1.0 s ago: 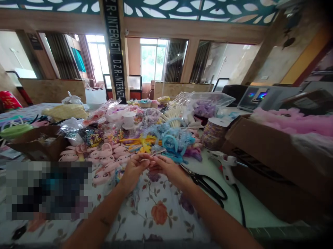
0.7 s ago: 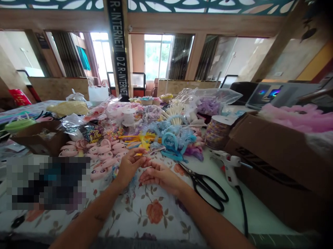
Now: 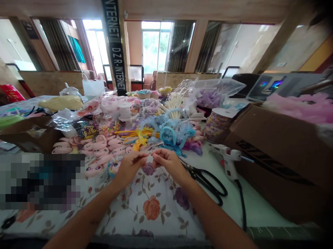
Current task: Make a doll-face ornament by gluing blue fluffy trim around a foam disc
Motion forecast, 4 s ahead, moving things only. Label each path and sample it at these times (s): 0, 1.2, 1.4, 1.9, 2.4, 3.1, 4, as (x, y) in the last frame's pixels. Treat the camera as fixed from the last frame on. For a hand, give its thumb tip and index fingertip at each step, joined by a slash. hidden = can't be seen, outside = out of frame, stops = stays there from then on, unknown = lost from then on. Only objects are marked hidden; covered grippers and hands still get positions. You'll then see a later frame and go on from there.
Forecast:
white thread spool with green core: hidden hidden hidden (30, 104) (145, 137) (155, 145) (156, 143)
right hand: (153, 154)/(152, 156) (150, 156)/(154, 162) (151, 154)/(156, 160) (155, 150)/(158, 156) (191, 136)/(194, 141) (179, 139)/(181, 145) (157, 152)/(156, 156)

